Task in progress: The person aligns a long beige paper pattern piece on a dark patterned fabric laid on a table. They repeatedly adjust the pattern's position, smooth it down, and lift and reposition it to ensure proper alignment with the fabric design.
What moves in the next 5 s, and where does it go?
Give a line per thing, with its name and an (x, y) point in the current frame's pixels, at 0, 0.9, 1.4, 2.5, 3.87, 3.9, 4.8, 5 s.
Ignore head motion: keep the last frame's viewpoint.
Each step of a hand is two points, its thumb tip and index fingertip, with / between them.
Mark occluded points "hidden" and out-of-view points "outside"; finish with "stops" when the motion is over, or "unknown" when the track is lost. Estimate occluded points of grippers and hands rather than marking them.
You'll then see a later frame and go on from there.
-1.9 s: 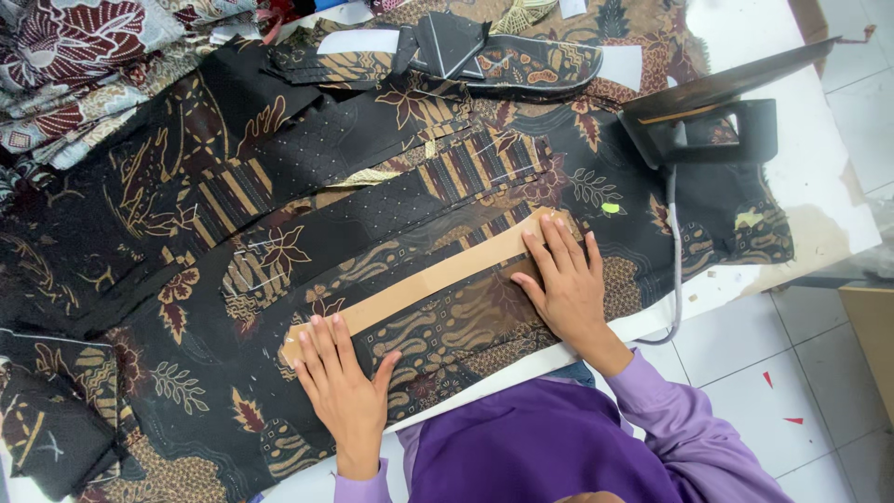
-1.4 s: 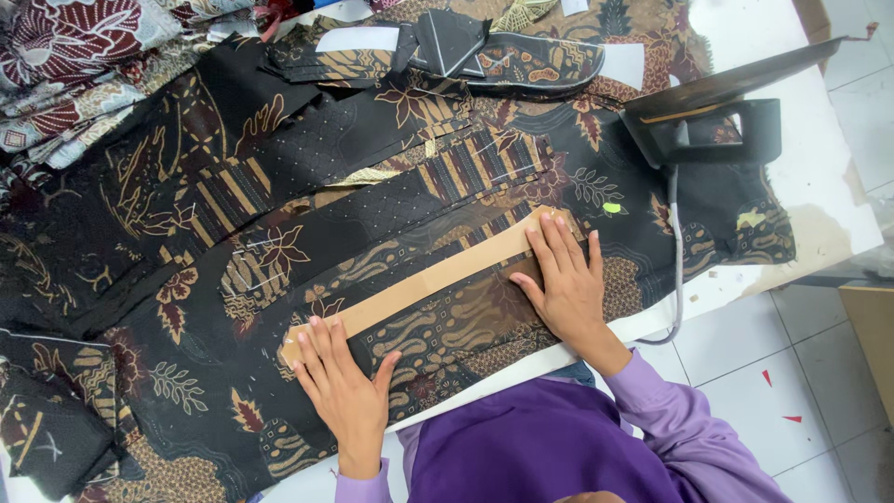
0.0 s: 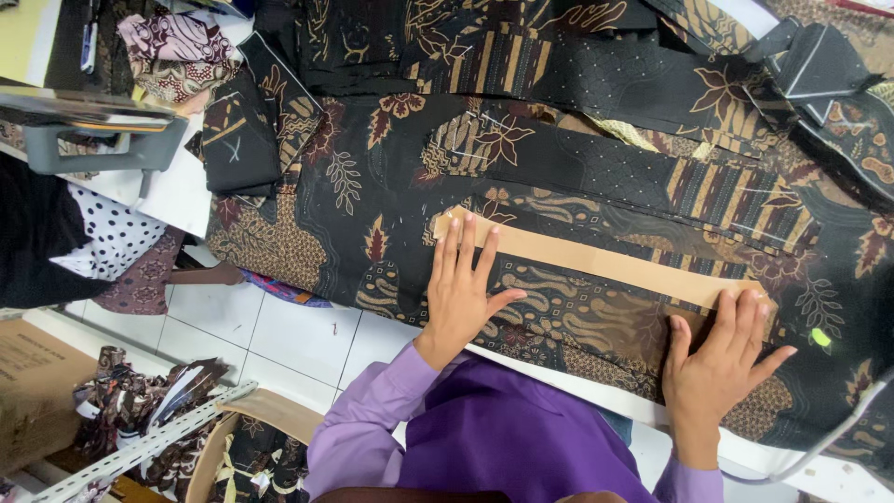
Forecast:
yellow-green tailor's chalk: (820, 337) (820, 337) (820, 337) (820, 337) (842, 334) (844, 333) (481, 208) (480, 210)
left hand: (526, 296)/(494, 227) (527, 296)/(494, 224) (531, 295)/(497, 225) (541, 291)/(513, 229) (536, 299)/(503, 233) stops
right hand: (674, 316)/(728, 298) (674, 316)/(728, 299) (678, 319)/(735, 302) (692, 316)/(758, 291) (840, 356)/(848, 356) (841, 354)/(850, 356) (478, 217)/(476, 206) (476, 219)/(474, 209)

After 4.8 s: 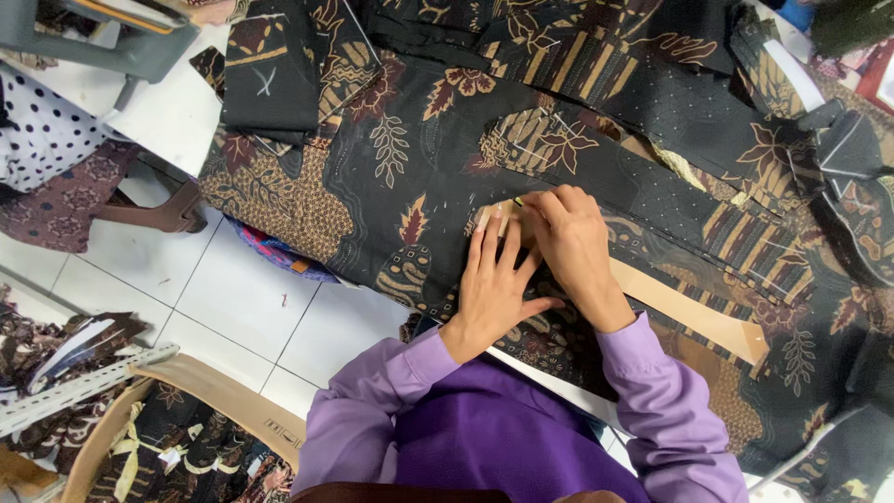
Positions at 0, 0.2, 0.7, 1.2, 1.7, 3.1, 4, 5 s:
left hand: (559, 301)/(542, 237) (560, 302)/(542, 236) (558, 303)/(540, 237) (560, 303)/(538, 239) (560, 299)/(537, 240) (554, 298)/(534, 240) (555, 300)/(532, 240) (504, 224)/(521, 223)
right hand: (529, 211)/(529, 200) (524, 212)/(525, 201) (528, 223)/(528, 210) (540, 230)/(537, 215) (512, 211)/(509, 200) (491, 222)/(483, 208) (508, 211)/(502, 187) (533, 244)/(536, 237)

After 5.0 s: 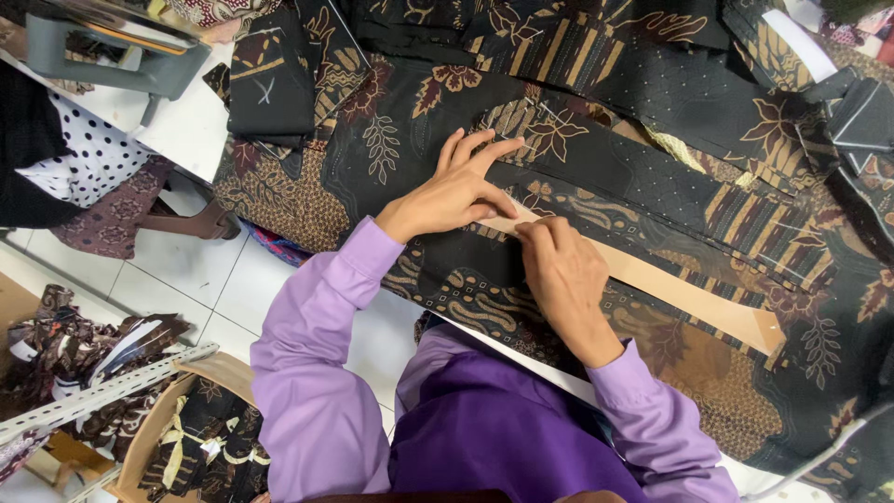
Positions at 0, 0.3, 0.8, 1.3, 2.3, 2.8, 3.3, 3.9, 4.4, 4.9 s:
left hand: (497, 219)/(513, 218) (495, 221)/(510, 217) (494, 220)/(508, 217) (493, 221)/(508, 217) (512, 214)/(528, 212) (515, 218)/(530, 216) (515, 218)/(530, 218) (520, 218)/(535, 218) (663, 320)/(700, 303) (712, 383)/(759, 327)
right hand: (521, 237)/(523, 230) (509, 240)/(511, 233) (485, 236)/(483, 224) (504, 246)/(501, 234) (622, 306)/(628, 294) (731, 336)/(740, 331) (754, 343)/(760, 338) (760, 342)/(766, 337) (765, 338)/(771, 334) (794, 334)/(801, 322)

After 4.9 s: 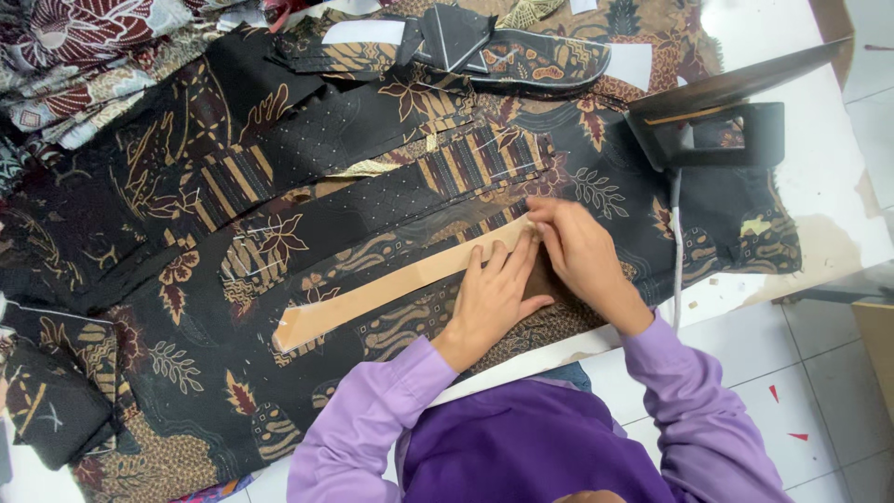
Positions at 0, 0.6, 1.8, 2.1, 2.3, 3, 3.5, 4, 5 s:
left hand: (548, 300)/(529, 237) (551, 301)/(532, 244) (552, 304)/(539, 237) (553, 305)/(540, 238) (554, 306)/(542, 238) (566, 310)/(545, 229) (567, 308)/(546, 227) (566, 304)/(546, 228) (515, 247)/(524, 231)
right hand: (542, 227)/(537, 217) (528, 234)/(518, 219) (573, 221)/(559, 214) (573, 228)/(559, 217) (571, 227)/(558, 215) (571, 231)/(572, 220) (565, 233)/(567, 222) (565, 234)/(567, 224) (551, 260)/(543, 248)

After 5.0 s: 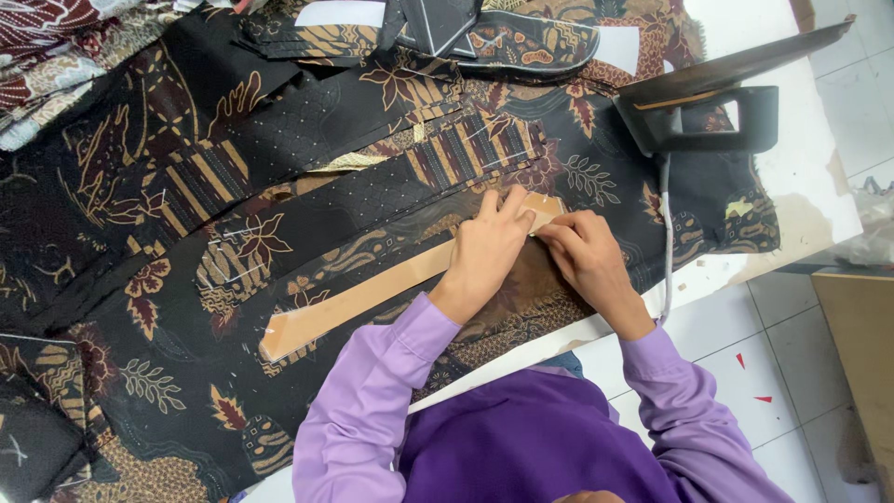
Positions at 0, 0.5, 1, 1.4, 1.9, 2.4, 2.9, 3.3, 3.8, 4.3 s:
long beige paper pattern: (412, 271) (412, 271) (412, 271) (412, 271) (415, 263) (420, 261) (443, 315) stops
yellow-green tailor's chalk: hidden hidden hidden (596, 194) (600, 189) (604, 185) stops
dark batik fabric strip: (407, 256) (407, 256) (407, 256) (407, 256) (407, 256) (407, 256) (407, 256) (420, 259) (414, 258) (363, 192)
left hand: (514, 231)/(521, 215) (515, 231)/(523, 215) (512, 232)/(523, 213) (512, 232)/(523, 213) (442, 243)/(448, 222) (386, 304)/(370, 276) (380, 344)/(375, 332) (290, 329)/(260, 314) (267, 328)/(256, 325) (202, 235)/(187, 235)
right hand: (551, 242)/(544, 230) (539, 249)/(531, 233) (579, 228)/(573, 217) (606, 197)/(610, 190) (538, 227)/(559, 193) (542, 219)/(556, 184) (569, 253)/(576, 242) (561, 221)/(572, 204) (547, 202)/(556, 189) (511, 135)/(523, 124)

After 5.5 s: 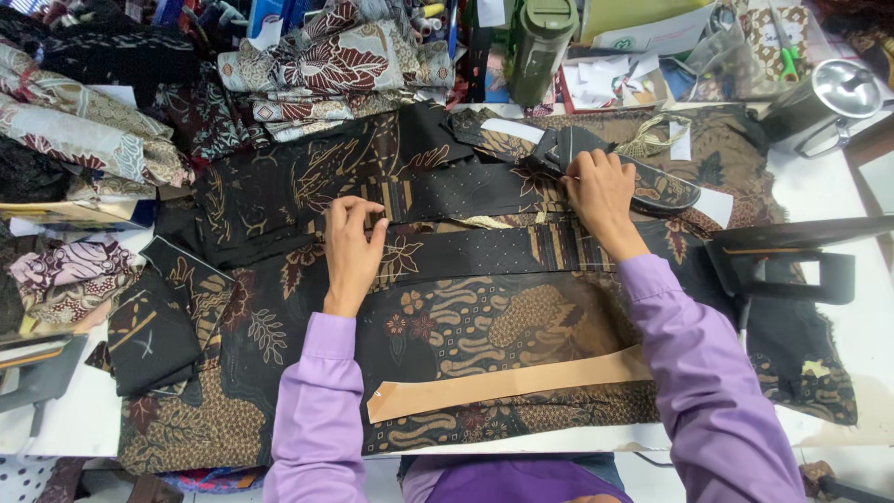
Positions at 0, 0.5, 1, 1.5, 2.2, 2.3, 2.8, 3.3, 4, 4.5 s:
long beige paper pattern: (520, 380) (520, 380) (520, 380) (520, 380) (520, 380) (520, 380) (520, 380) (517, 364) (506, 326) (498, 328)
dark batik fabric strip: (468, 191) (445, 197) (545, 329) (547, 328) (497, 320) stops
left hand: (386, 223)/(378, 211) (465, 260)/(478, 237) (503, 457)/(552, 449) (427, 396)/(445, 375) (378, 341)/(367, 311) (377, 337)/(365, 309) (387, 348)/(367, 336) (396, 374)/(399, 359) (444, 369)/(394, 329) (443, 374)/(384, 332)
right hand: (565, 178)/(574, 171) (481, 273)/(488, 267) (639, 268)/(536, 258) (661, 280)/(649, 267) (635, 302)/(654, 281) (634, 304)/(652, 285) (646, 327)/(668, 316) (642, 349)/(652, 340) (637, 314)/(640, 308) (632, 316)/(633, 311)

